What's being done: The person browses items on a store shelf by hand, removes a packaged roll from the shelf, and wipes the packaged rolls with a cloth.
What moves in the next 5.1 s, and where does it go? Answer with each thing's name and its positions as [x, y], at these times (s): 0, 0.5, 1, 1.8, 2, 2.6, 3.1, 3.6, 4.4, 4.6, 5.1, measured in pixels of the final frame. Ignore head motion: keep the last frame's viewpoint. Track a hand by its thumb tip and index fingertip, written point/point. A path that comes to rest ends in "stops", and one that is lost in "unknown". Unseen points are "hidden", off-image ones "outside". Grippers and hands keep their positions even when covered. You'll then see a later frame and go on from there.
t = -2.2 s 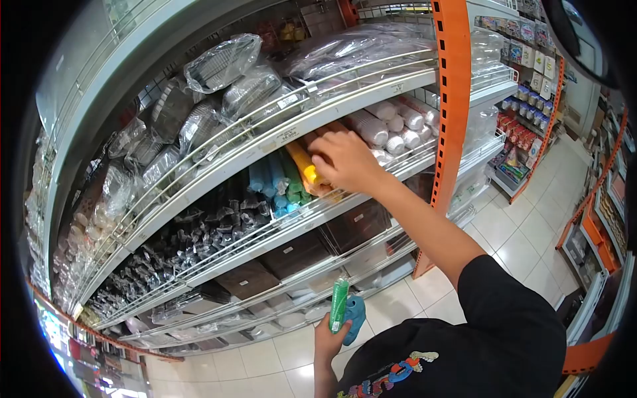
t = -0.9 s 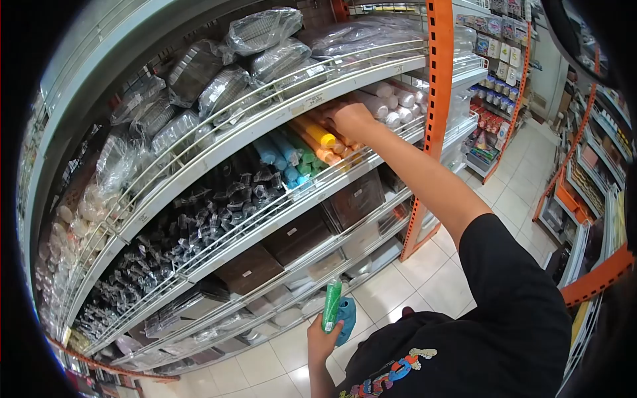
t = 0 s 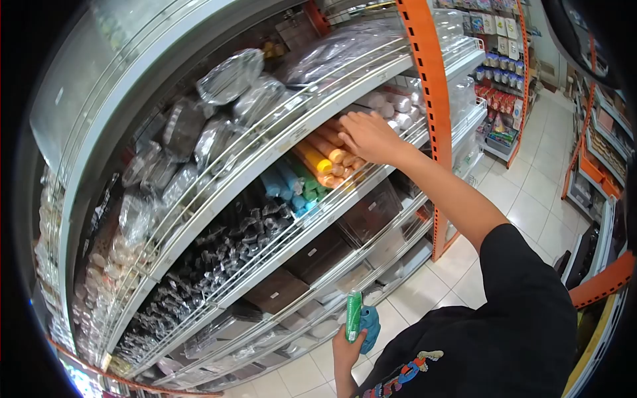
green wrapped roll of baking cups: [353, 315] [390, 289] [413, 276] [363, 315] [347, 323] [283, 337] [292, 335] [331, 300] [315, 329] [299, 356] [281, 371]
teal cleaning cloth: [370, 326] [404, 301] [426, 282] [381, 324] [363, 331] [302, 325] [294, 316] [326, 289] [332, 316] [313, 343] [292, 362]
left hand: [365, 330]/[356, 329] [401, 305]/[388, 303] [423, 287]/[411, 288] [375, 328]/[365, 326] [359, 337]/[351, 333] [292, 335]/[298, 325] [285, 340]/[289, 324] [302, 307]/[313, 286] [307, 323]/[312, 310] [289, 350]/[297, 336] [272, 365]/[282, 356]
right hand: [342, 137]/[347, 130] [354, 145]/[354, 141] [357, 132]/[358, 128] [364, 133]/[363, 128] [352, 138]/[354, 130] [318, 356]/[301, 327] [332, 340]/[323, 315] [381, 289]/[366, 279] [340, 217]/[343, 207] [332, 212]/[336, 201] [327, 203]/[325, 207]

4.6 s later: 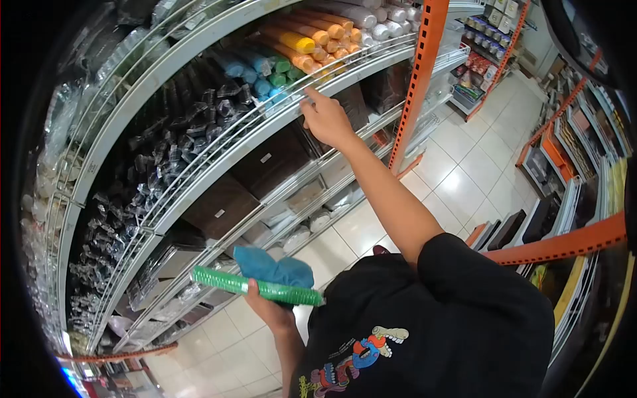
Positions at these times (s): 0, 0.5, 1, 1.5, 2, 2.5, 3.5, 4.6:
green wrapped roll of baking cups: [258, 289] [236, 311] [238, 309] [233, 306] [249, 290] [267, 280] [281, 287] [275, 266]
teal cleaning cloth: [274, 270] [248, 298] [249, 298] [245, 295] [262, 277] [281, 269] [291, 276] [289, 253]
left hand: [246, 281]/[253, 262] [225, 305]/[235, 291] [226, 304]/[231, 294] [223, 301]/[231, 290] [238, 283]/[248, 274] [256, 272]/[267, 261] [273, 282]/[273, 273] [266, 257]/[272, 249]
right hand: [304, 101]/[307, 92] [297, 92]/[293, 98] [295, 90]/[293, 94] [297, 112]/[300, 97] [291, 109]/[293, 95] [291, 113]/[295, 92] [289, 106]/[295, 98] [307, 105]/[309, 94]

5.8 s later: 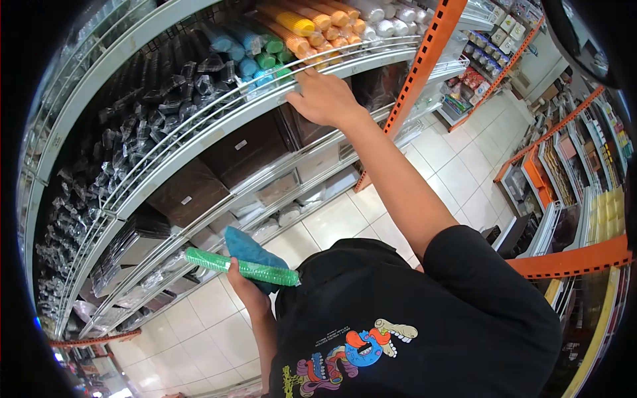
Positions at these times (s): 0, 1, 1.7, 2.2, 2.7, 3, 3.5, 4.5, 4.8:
green wrapped roll of baking cups: [242, 268] [240, 254] [246, 256] [251, 258] [246, 259] [245, 260] [246, 258] [259, 254] [257, 261]
teal cleaning cloth: [254, 256] [252, 242] [259, 244] [262, 247] [258, 247] [258, 249] [259, 247] [274, 244] [270, 250]
left hand: [231, 258]/[241, 252] [230, 244]/[238, 239] [235, 247]/[244, 244] [243, 249]/[246, 244] [239, 249]/[241, 242] [238, 249]/[239, 243] [241, 248]/[245, 243] [253, 244]/[255, 241] [248, 250]/[255, 248]
right hand: [292, 94]/[303, 79] [301, 108]/[305, 76] [293, 101]/[299, 78] [292, 97]/[295, 78] [293, 93]/[298, 78] [285, 98]/[301, 75] stops

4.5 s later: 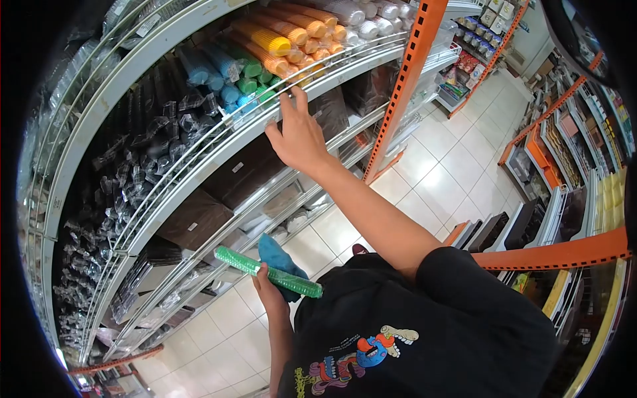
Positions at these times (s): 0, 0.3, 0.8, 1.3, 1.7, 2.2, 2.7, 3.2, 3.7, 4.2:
green wrapped roll of baking cups: [268, 273] [267, 279] [267, 277] [261, 273] [248, 279] [243, 288] [228, 307] [218, 309] [227, 300] [244, 266]
teal cleaning cloth: [282, 262] [278, 268] [276, 265] [271, 261] [254, 267] [247, 277] [232, 296] [222, 300] [233, 290] [256, 249]
left hand: [261, 265]/[263, 260] [257, 271]/[263, 267] [259, 268]/[264, 264] [252, 267]/[254, 261] [238, 274]/[241, 268] [232, 283]/[236, 276] [217, 302]/[223, 294] [208, 304]/[212, 296] [219, 294]/[221, 287] [246, 260]/[239, 254]
right hand: [273, 123]/[284, 100] [272, 121]/[286, 97] [277, 133]/[287, 98] [272, 76]/[270, 62] [257, 88]/[262, 80] [267, 75]/[275, 65] [263, 82]/[275, 69] [256, 84]/[270, 75] [263, 93]/[264, 65] [271, 154]/[270, 139]

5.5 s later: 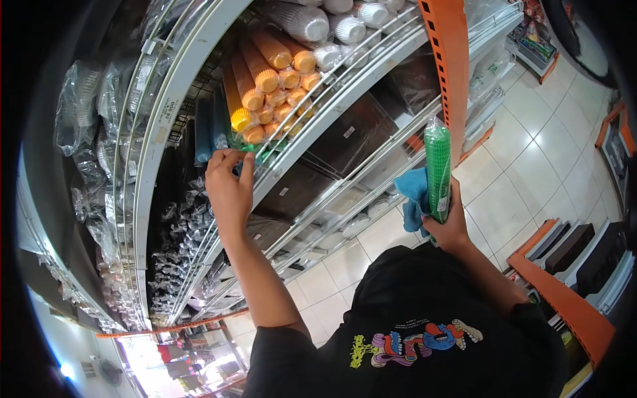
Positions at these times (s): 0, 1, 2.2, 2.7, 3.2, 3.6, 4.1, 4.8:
green wrapped roll of baking cups: [438, 174] [415, 182] [408, 178] [406, 179] [406, 186] [423, 185] [421, 189] [404, 213]
teal cleaning cloth: [414, 197] [397, 201] [392, 197] [390, 199] [391, 207] [406, 207] [401, 212] [387, 237]
blue wrapped roll of baking cups: [203, 134] [203, 134] [201, 130] [201, 125] [198, 122] hidden hidden [226, 135]
left hand: [250, 155]/[244, 158] [241, 152]/[233, 154] [232, 150]/[218, 133] [233, 149]/[225, 147] [239, 144]/[230, 135] [233, 133]/[230, 141] [205, 113]/[210, 106] [218, 92]/[212, 79]
right hand: [425, 217]/[438, 175] [406, 217]/[419, 180] [400, 211]/[411, 177] [401, 210]/[412, 177] [400, 220]/[414, 184] [415, 220]/[431, 186] [407, 225]/[425, 194] [394, 249]/[411, 216]

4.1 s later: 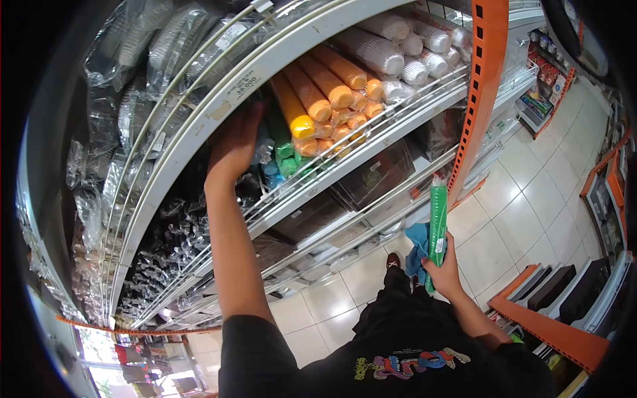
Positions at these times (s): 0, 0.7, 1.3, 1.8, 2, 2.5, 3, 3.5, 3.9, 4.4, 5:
green wrapped roll of baking cups: [438, 227] [422, 247] [414, 291] [384, 277] [395, 252] [396, 213] [393, 212] [411, 204] [390, 230] [375, 236] [374, 221]
teal cleaning cloth: [417, 247] [403, 269] [385, 303] [364, 292] [375, 270] [385, 237] [387, 234] [397, 228] [379, 251] [365, 257] [367, 243]
blue wrapped roll of baking cups: hidden [253, 141] hidden hidden hidden [250, 145] [249, 146] [247, 142] [252, 136] [247, 136] [237, 133]
left hand: [258, 109]/[257, 105] [260, 95]/[254, 80] [295, 161]/[285, 123] [295, 163]/[283, 120] [268, 144]/[258, 155] [245, 143]/[245, 133] [246, 142]/[243, 115] [249, 152]/[245, 137] [257, 160]/[251, 143] [247, 165]/[246, 160] [258, 159]/[259, 137]
right hand: [422, 259]/[440, 231] [409, 280]/[427, 250] [386, 315]/[417, 292] [366, 307]/[396, 281] [379, 287]/[408, 256] [395, 247]/[408, 214] [397, 244]/[405, 208] [407, 240]/[424, 205] [388, 264]/[406, 230] [373, 272]/[391, 237] [379, 254]/[388, 217]

